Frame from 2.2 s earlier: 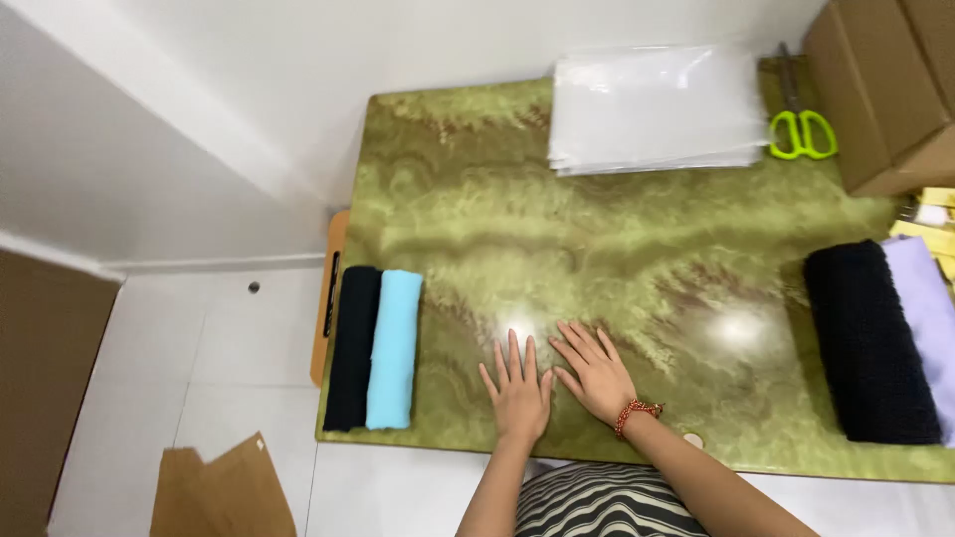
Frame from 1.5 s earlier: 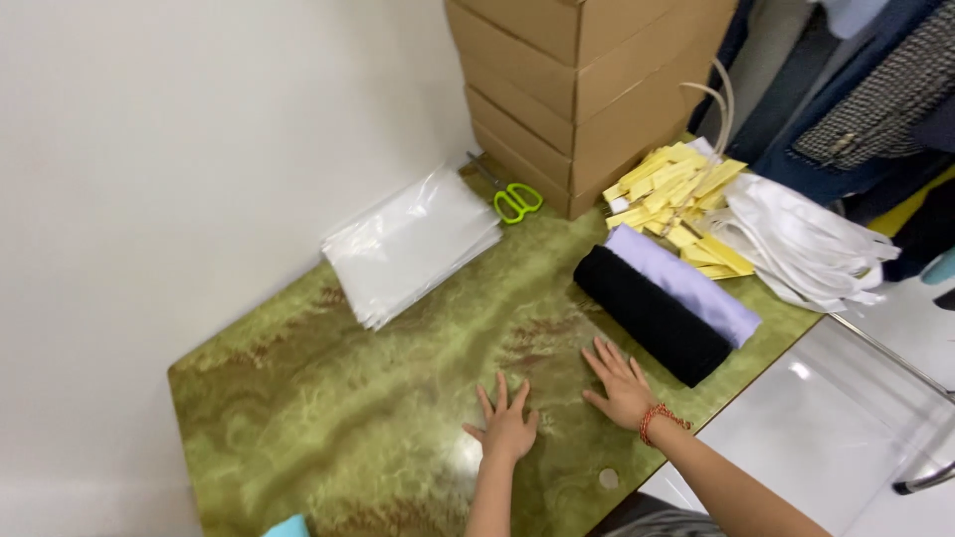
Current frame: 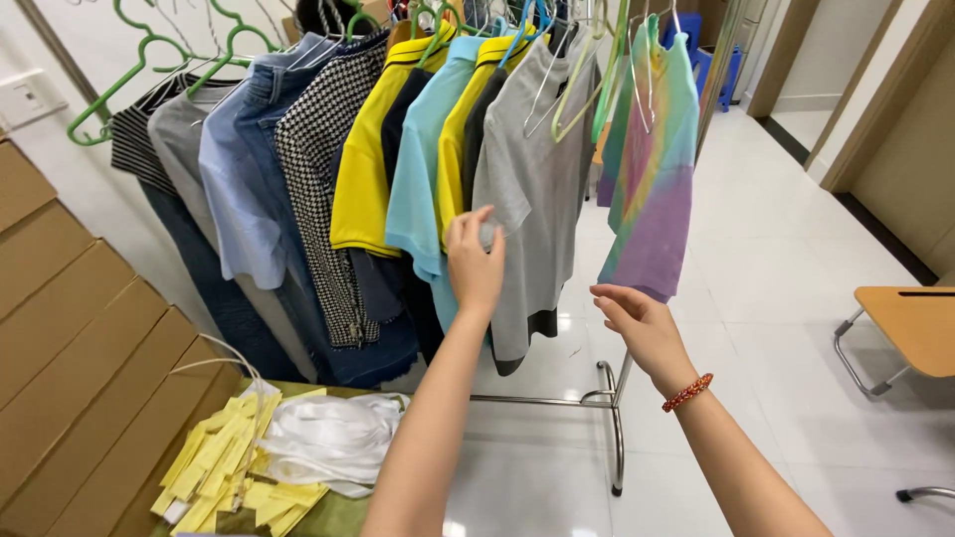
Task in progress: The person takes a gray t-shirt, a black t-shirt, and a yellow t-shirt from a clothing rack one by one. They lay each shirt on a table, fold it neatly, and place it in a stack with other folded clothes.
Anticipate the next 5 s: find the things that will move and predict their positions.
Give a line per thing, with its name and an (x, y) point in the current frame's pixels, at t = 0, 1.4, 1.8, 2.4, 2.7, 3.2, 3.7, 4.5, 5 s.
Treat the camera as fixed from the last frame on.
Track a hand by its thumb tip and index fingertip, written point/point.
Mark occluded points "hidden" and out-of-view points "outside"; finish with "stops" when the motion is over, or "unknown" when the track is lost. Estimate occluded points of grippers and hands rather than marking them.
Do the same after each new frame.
gray t-shirt: (530, 201) (540, 194) (517, 193) (519, 197) (522, 199) (536, 206) (567, 254) (574, 305) (605, 316)
left hand: (497, 234)/(492, 211) (568, 72)/(554, 58) (557, 87)/(545, 104) (527, 124)/(515, 112) (523, 139)/(524, 126) (527, 137)/(512, 132) (565, 158)/(569, 157) (600, 248)/(604, 216) (604, 283)/(599, 252)
right hand: (599, 299)/(594, 286) (530, 141)/(546, 123) (525, 128)/(535, 134) (521, 148)/(529, 141) (529, 158)/(532, 150) (553, 172)/(544, 138) (613, 191)/(596, 180) (621, 251)/(616, 243) (638, 260)/(631, 255)

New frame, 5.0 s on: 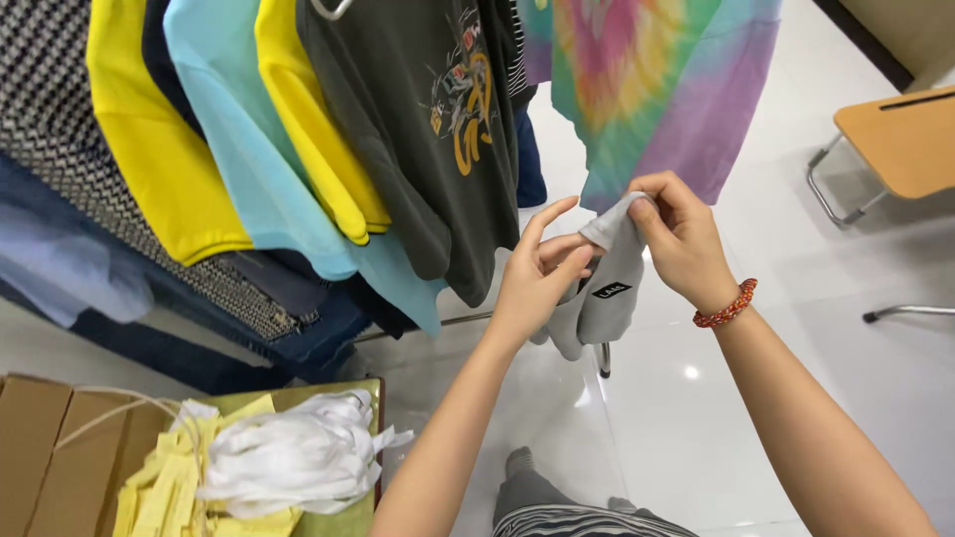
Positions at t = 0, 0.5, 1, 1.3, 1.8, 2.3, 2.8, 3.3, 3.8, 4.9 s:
gray t-shirt: (597, 291) (654, 376) (713, 402) (719, 384) (741, 380) (753, 391) (769, 402) (699, 409) (679, 449) (722, 421)
left hand: (591, 250)/(576, 198) (571, 361)/(568, 361) (608, 399)/(608, 395) (598, 392)/(587, 398) (610, 382)/(602, 396) (628, 409)/(627, 408) (607, 374)/(604, 376) (626, 362)/(623, 360) (681, 369)/(673, 360) (729, 356)/(727, 335)
right hand: (634, 199)/(623, 193) (684, 252)/(674, 245) (784, 243)/(777, 243) (822, 248)/(825, 244) (809, 267)/(809, 268) (831, 272)/(832, 276) (881, 309)/(880, 322) (768, 331)/(751, 335) (682, 385)/(674, 385) (722, 349)/(722, 340)

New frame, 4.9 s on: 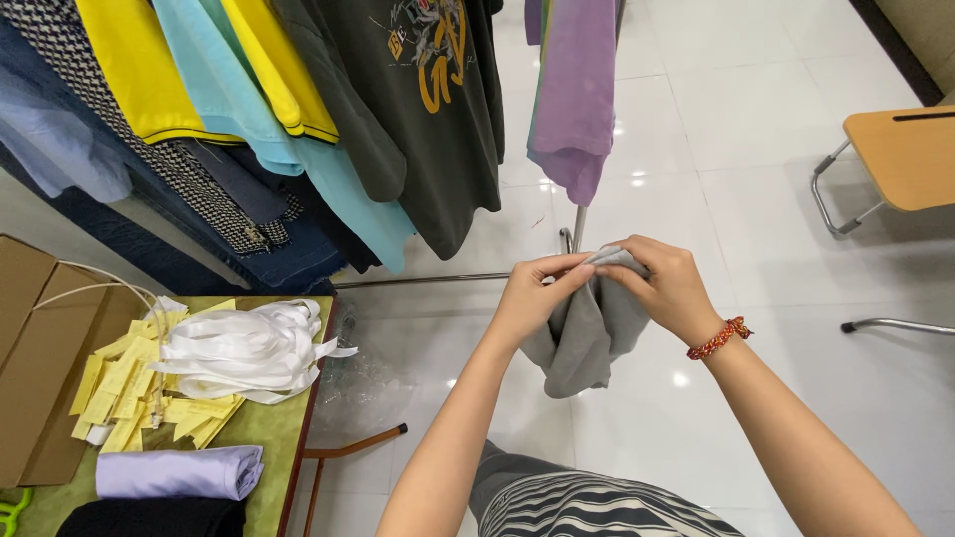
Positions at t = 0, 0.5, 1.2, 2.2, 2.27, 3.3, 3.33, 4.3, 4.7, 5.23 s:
gray t-shirt: (585, 328) (624, 322) (621, 329) (443, 391) (431, 402) outside outside outside outside outside
left hand: (594, 266)/(598, 249) (552, 285)/(558, 281) (541, 323)/(540, 308) (389, 489)/(377, 495) (380, 513)/(367, 522) outside outside outside outside outside
right hand: (600, 266)/(601, 259) (623, 241)/(625, 228) (627, 255)/(624, 240) (494, 287)/(495, 280) (480, 293)/(481, 287) outside outside outside outside outside

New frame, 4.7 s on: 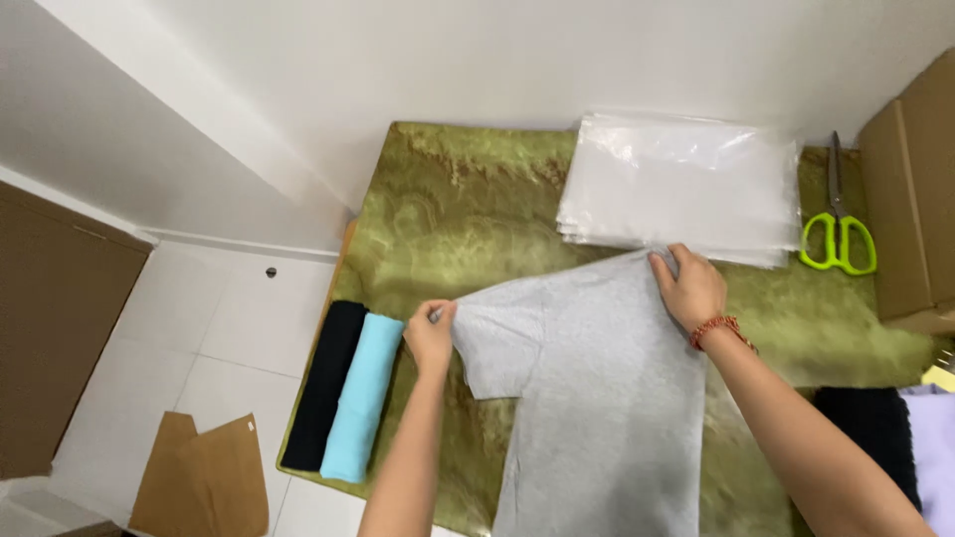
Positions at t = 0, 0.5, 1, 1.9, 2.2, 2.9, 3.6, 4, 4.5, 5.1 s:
gray t-shirt: (597, 395) (610, 390) (608, 401) (600, 427) (606, 430) (607, 432) (613, 422) stops
left hand: (451, 304)/(447, 305) (459, 307)/(446, 302) (480, 337)/(481, 321) (498, 360)/(477, 298) (533, 347)/(525, 295) (546, 406)/(523, 359) (522, 371)/(526, 349) (573, 301)/(561, 279) (574, 295)/(579, 292) (582, 316)/(578, 304)
right hand: (651, 259)/(662, 256) (646, 273)/(662, 273) (550, 295)/(566, 265) (516, 397)/(532, 316) (547, 315)/(527, 320) (609, 334)/(583, 338) (702, 354)/(711, 347) (676, 295)/(691, 273) (702, 320)/(698, 306) (666, 328)/(676, 301)

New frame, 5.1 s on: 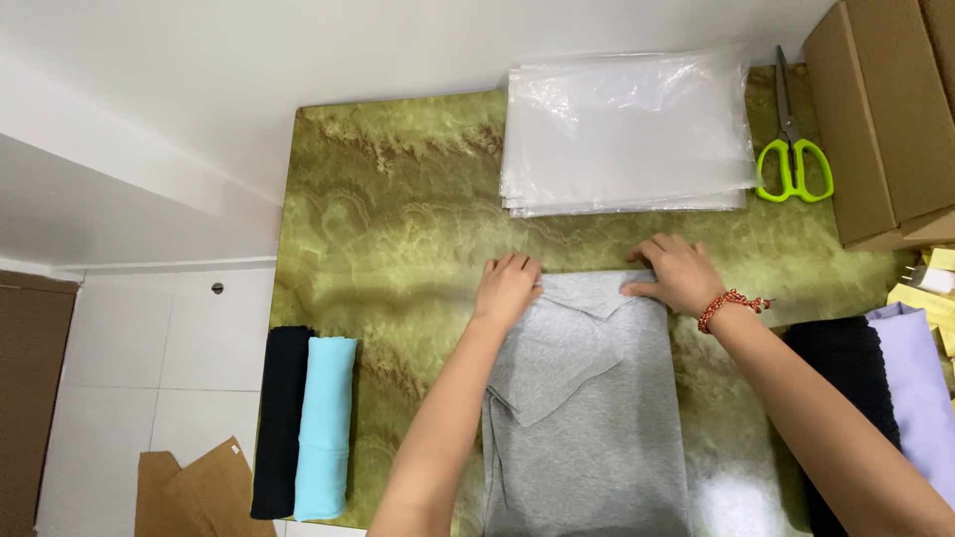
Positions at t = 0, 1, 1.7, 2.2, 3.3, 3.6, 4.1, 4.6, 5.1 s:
gray t-shirt: (585, 395) (584, 416) (586, 438) (586, 435) (582, 457) (581, 473) (581, 474) (583, 458) (582, 477)
left hand: (539, 293)/(533, 280) (528, 313)/(523, 295) (526, 365)/(522, 360) (523, 357)/(518, 327) (503, 398)/(503, 363) (496, 432)/(499, 412) (498, 434)/(490, 427) (495, 383)/(497, 365) (489, 431)/(499, 404)
right hand: (625, 292)/(631, 261) (641, 320)/(647, 298) (657, 365)/(656, 339) (643, 359)/(646, 333) (640, 396)/(642, 362) (650, 413)/(634, 392) (637, 439)/(635, 398) (632, 374)/(646, 354) (592, 388)/(596, 357)

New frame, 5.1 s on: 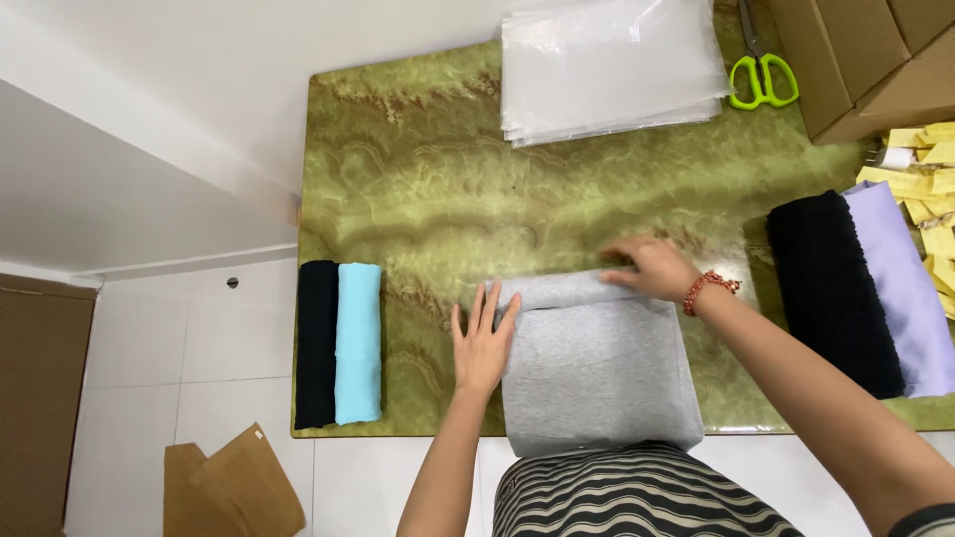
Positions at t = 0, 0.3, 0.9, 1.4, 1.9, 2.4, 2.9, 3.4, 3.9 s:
gray t-shirt: (597, 358) (597, 358) (594, 372) (589, 347) (588, 359) (590, 352) (589, 347) (596, 345) (597, 338)
left hand: (510, 325)/(517, 297) (527, 314)/(525, 300) (564, 339)/(584, 317) (550, 315)/(548, 273) (545, 318)/(552, 301) (553, 341)/(548, 305) (557, 362)/(562, 348) (558, 355)/(551, 316) (539, 348)/(539, 311)
right hand: (600, 276)/(601, 253) (594, 298)/(598, 277) (595, 333)/(598, 303) (591, 295)/(594, 273) (583, 308)/(588, 285) (598, 318)/(606, 287) (621, 341)/(619, 320) (667, 322)/(694, 285) (666, 323)/(691, 296)

